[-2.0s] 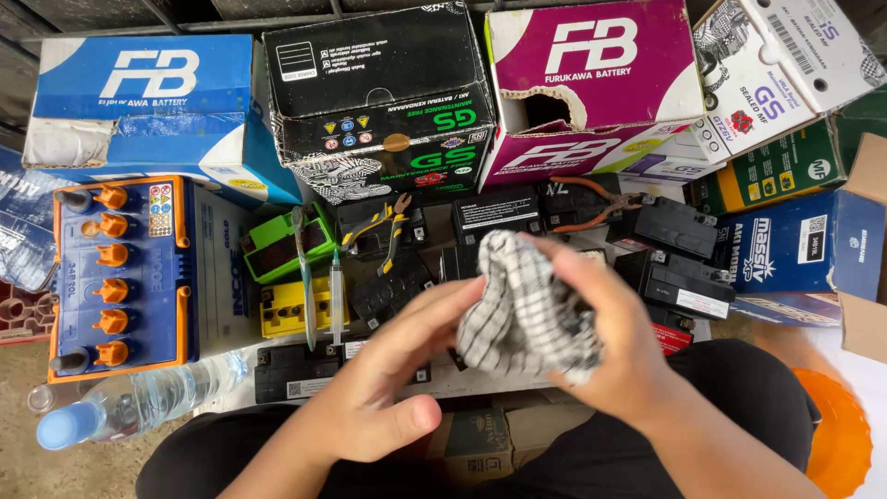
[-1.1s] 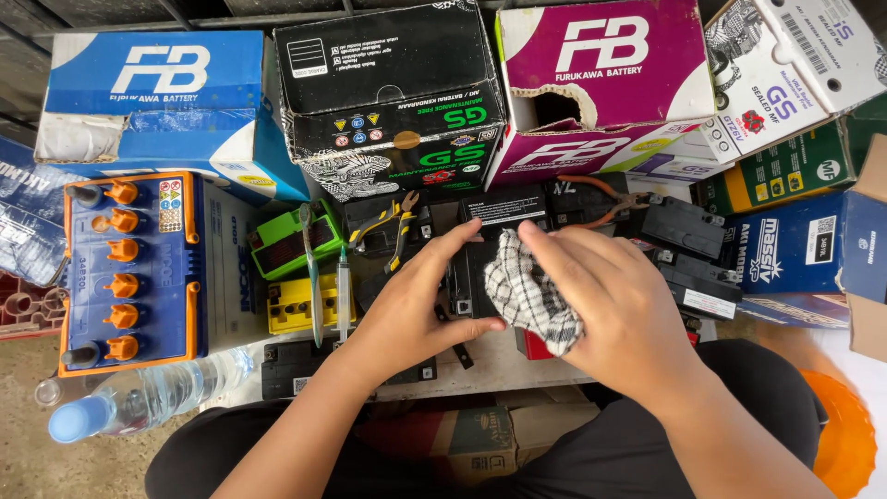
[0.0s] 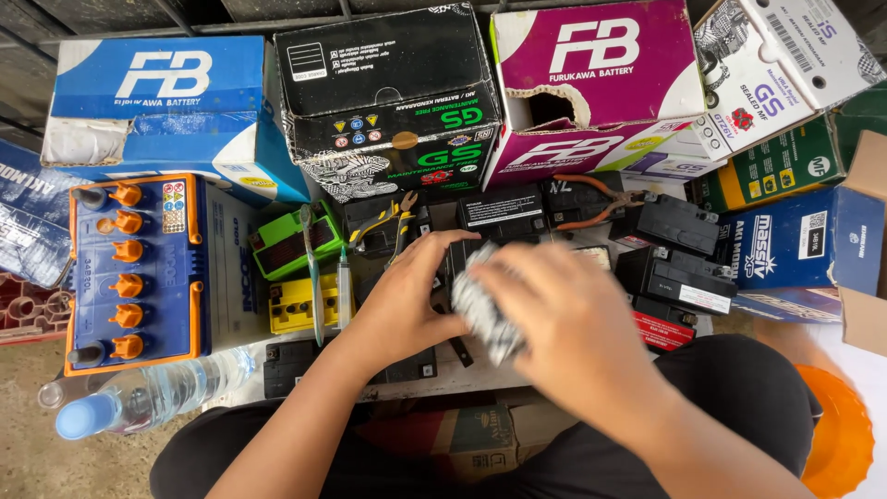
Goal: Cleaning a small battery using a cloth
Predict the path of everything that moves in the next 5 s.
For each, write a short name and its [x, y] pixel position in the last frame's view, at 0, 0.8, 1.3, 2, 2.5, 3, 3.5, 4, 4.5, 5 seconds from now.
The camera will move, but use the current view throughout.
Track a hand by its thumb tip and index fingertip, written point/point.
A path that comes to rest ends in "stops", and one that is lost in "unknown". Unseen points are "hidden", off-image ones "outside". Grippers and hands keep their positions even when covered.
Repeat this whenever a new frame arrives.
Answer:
black-and-white checkered cloth: [491, 305] [507, 266] [561, 298] [525, 312] [571, 271] [522, 282] [550, 260] [560, 283] [526, 300] [540, 297]
left hand: [479, 322]/[476, 242] [495, 326]/[471, 242] [493, 325]/[475, 242] [487, 326]/[475, 244] [493, 323]/[492, 239] [495, 325]/[492, 240] [495, 327]/[475, 219] [490, 321]/[485, 239] stops
right hand: [512, 328]/[476, 266] [505, 278]/[497, 224] [599, 324]/[548, 259] [528, 307]/[502, 286] [586, 293]/[560, 236] [558, 287]/[507, 251] [538, 273]/[533, 219] [569, 301]/[529, 260] [519, 326]/[497, 271] [542, 320]/[516, 274]

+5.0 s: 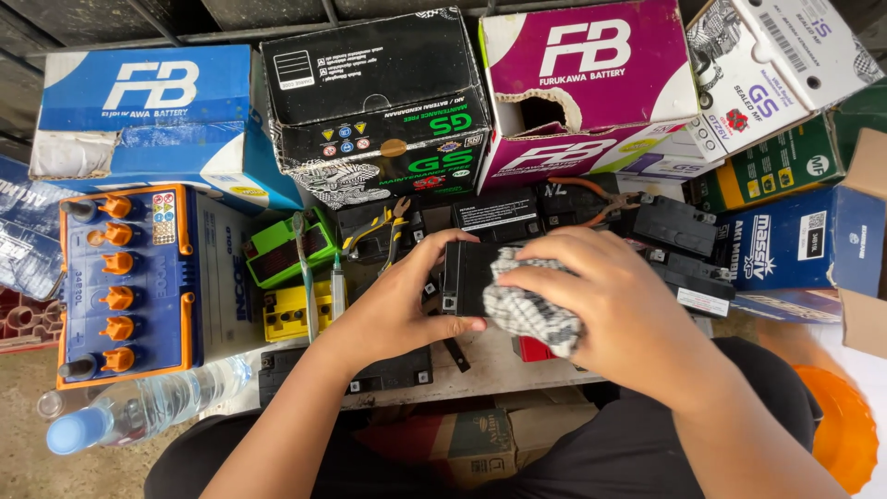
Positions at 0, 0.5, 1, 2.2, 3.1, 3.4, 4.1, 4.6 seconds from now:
black-and-white checkered cloth: [531, 302] [468, 289] [528, 293] [543, 278] [538, 280] [484, 272] [491, 270] [537, 283]
right hand: [533, 325]/[505, 278] [477, 308]/[447, 267] [540, 320]/[500, 273] [581, 303]/[517, 256] [578, 313]/[515, 257] [481, 282]/[465, 238] [467, 291]/[470, 235] [565, 309]/[508, 265]

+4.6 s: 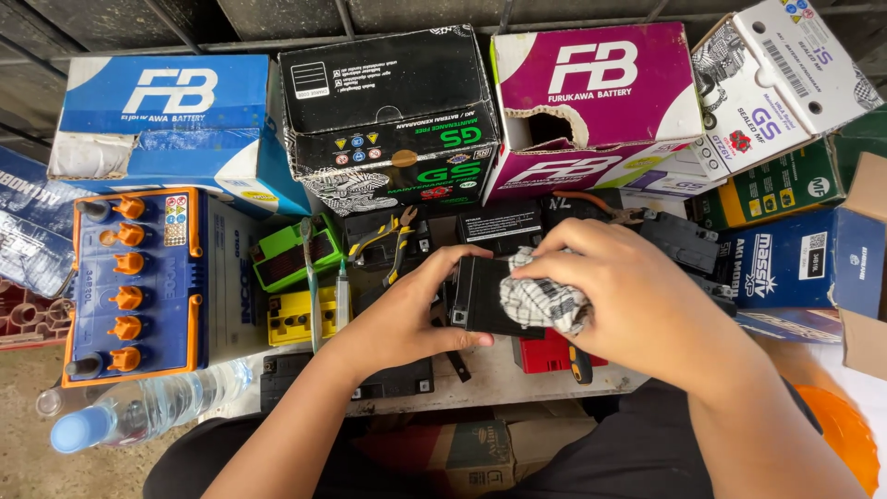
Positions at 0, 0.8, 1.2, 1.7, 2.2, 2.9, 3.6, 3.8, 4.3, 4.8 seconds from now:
black-and-white checkered cloth: [543, 295] [536, 302] [481, 292] [485, 294] [528, 294] [543, 296] [539, 293] [496, 293] [537, 310] [501, 317]
right hand: [571, 323]/[516, 277] [564, 331]/[514, 284] [481, 308]/[466, 257] [497, 312]/[475, 265] [550, 326]/[515, 273] [575, 322]/[523, 284] [567, 318]/[515, 282] [488, 324]/[479, 267] [549, 337]/[517, 302] [512, 340]/[483, 301]

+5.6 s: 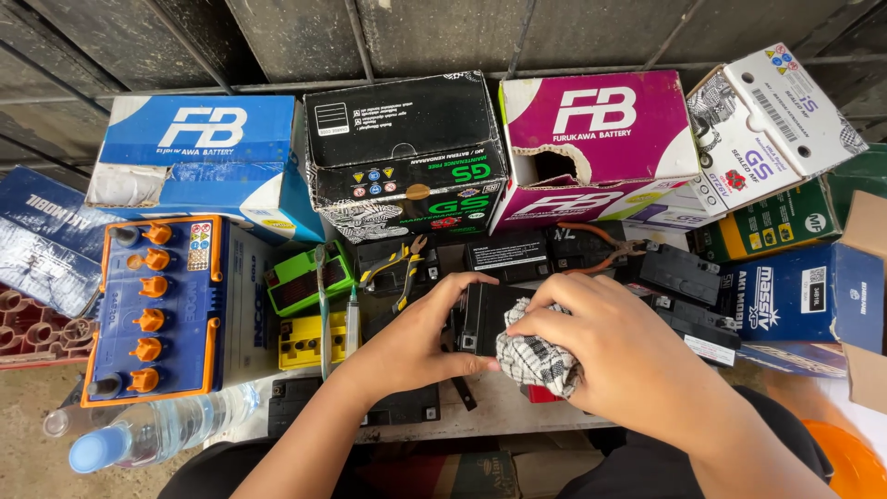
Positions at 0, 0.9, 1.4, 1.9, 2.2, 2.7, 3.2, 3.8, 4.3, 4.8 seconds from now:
black-and-white checkered cloth: [538, 349] [502, 334] [503, 327] [518, 326] [514, 341] [495, 331] [504, 306] [495, 286] [502, 288] [513, 341]
right hand: [554, 369]/[514, 340] [496, 354]/[483, 309] [486, 343]/[491, 295] [519, 341]/[501, 297] [499, 364]/[494, 317] [498, 345]/[476, 301] [514, 325]/[495, 274] [524, 307]/[486, 257] [528, 310]/[491, 258] [527, 362]/[490, 322]

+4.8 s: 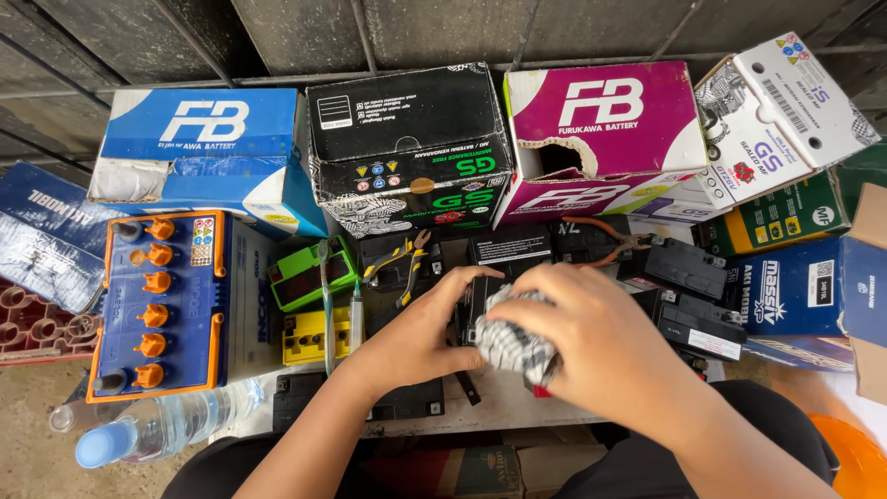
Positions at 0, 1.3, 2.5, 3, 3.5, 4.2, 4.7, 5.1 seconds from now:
black-and-white checkered cloth: [517, 337] [524, 332] [487, 337] [557, 347] [518, 352] [505, 329] [524, 310] [558, 316]
left hand: [488, 359]/[497, 278] [500, 367]/[498, 281] [490, 357]/[495, 282] [500, 366]/[499, 279] [490, 361]/[498, 282] [502, 366]/[498, 282] stops
right hand: [532, 357]/[494, 318] [535, 354]/[505, 313] [475, 350]/[474, 308] [588, 376]/[542, 335] [520, 374]/[503, 336] [506, 348]/[493, 300] [536, 324]/[518, 276] [584, 332]/[546, 291]

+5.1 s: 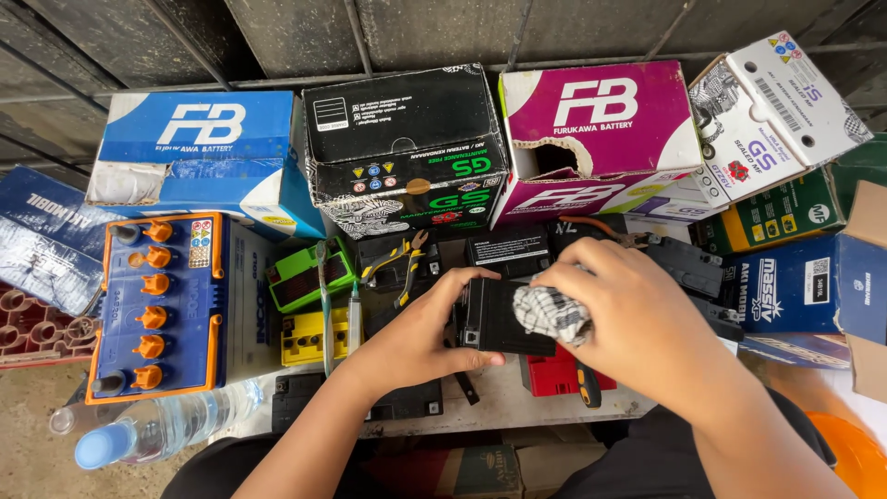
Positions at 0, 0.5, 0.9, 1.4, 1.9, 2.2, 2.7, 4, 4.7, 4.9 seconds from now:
black-and-white checkered cloth: [553, 313] [481, 306] [477, 306] [475, 348] [471, 323] [462, 365] [479, 308] [475, 317] [476, 325] [503, 276]
left hand: [499, 363]/[497, 279] [491, 356]/[486, 277] [489, 356]/[487, 279] [479, 349]/[489, 282] [479, 350]/[486, 276] [477, 348]/[494, 281] [488, 358]/[485, 278] [488, 357]/[486, 282] [484, 357]/[488, 280] [498, 365]/[488, 279]
right hand: [580, 329]/[541, 288] [481, 313]/[467, 273] [484, 321]/[461, 274] [495, 376]/[468, 322] [481, 346]/[463, 292] [489, 356]/[457, 330] [486, 329]/[470, 274] [475, 325]/[470, 286] [476, 340]/[471, 297] [517, 289]/[500, 248]

